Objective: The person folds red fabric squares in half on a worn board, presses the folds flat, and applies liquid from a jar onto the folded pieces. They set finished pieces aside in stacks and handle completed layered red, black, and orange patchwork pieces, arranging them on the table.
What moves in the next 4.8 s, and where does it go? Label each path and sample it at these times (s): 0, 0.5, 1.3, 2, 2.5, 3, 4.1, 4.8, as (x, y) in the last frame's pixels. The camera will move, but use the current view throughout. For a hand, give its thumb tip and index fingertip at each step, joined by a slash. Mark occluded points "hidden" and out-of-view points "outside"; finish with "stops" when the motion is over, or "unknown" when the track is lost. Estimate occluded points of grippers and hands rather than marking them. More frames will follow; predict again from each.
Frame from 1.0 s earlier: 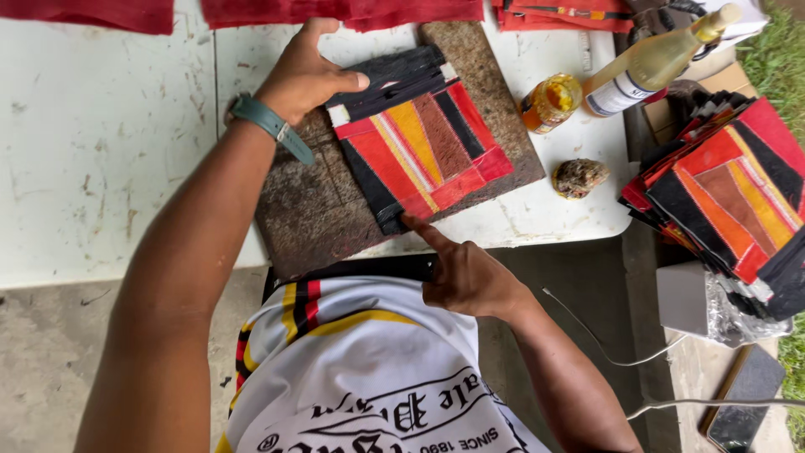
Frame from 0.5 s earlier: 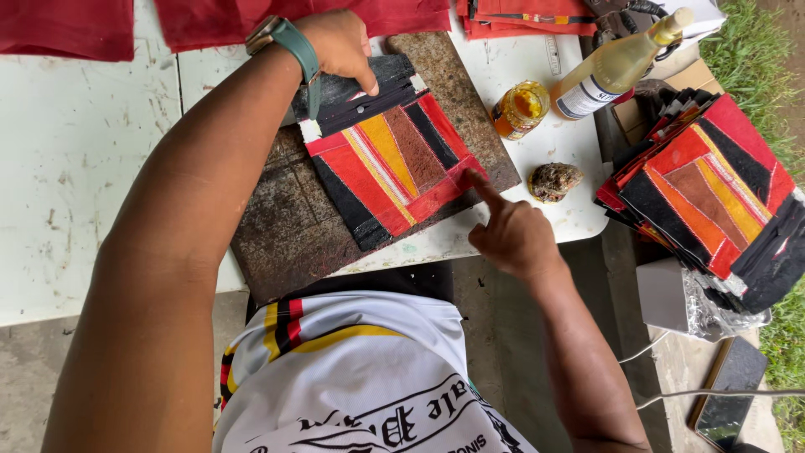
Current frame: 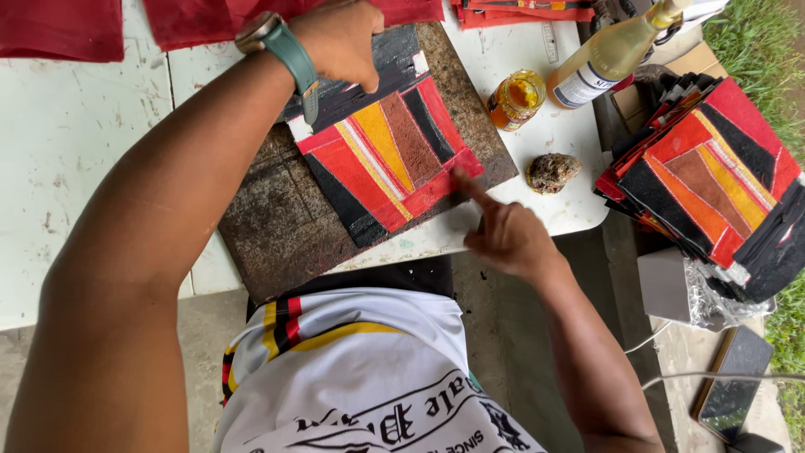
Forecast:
red, black and yellow patchwork piece: (380, 141) (394, 89) (374, 155) (375, 153) (376, 152) (376, 150) (375, 153) (382, 140)
left hand: (368, 82)/(372, 42) (276, 88)/(259, 33) (330, 179)/(295, 143) (333, 177)/(297, 140) (333, 176)/(298, 140) (330, 166)/(302, 144) (330, 170)/(300, 144) (336, 156)/(301, 116)
right hand: (481, 232)/(467, 184) (520, 120)/(525, 79) (479, 270)/(479, 186) (431, 281)/(422, 205) (403, 272)/(409, 194) (397, 273)/(377, 218) (495, 220)/(473, 172) (426, 241)/(410, 193)

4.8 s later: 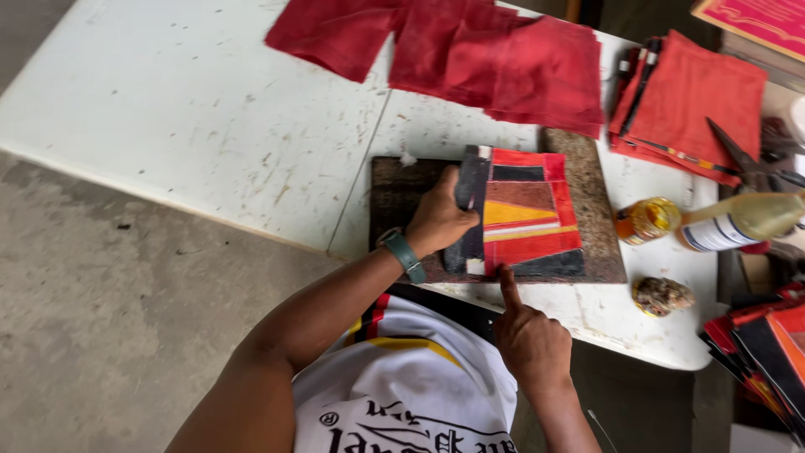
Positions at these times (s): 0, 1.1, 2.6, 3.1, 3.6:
red, black and yellow patchwork piece: (518, 214) (338, 174) stops
red fabric square: (333, 31) (333, 31) outside hidden hidden
left hand: (474, 211)/(460, 172) (304, 219)/(298, 219) outside unknown
right hand: (514, 315)/(517, 267) (555, 305)/(600, 264) (434, 117)/(460, 60) (427, 119)/(449, 61) (424, 122)/(428, 79)

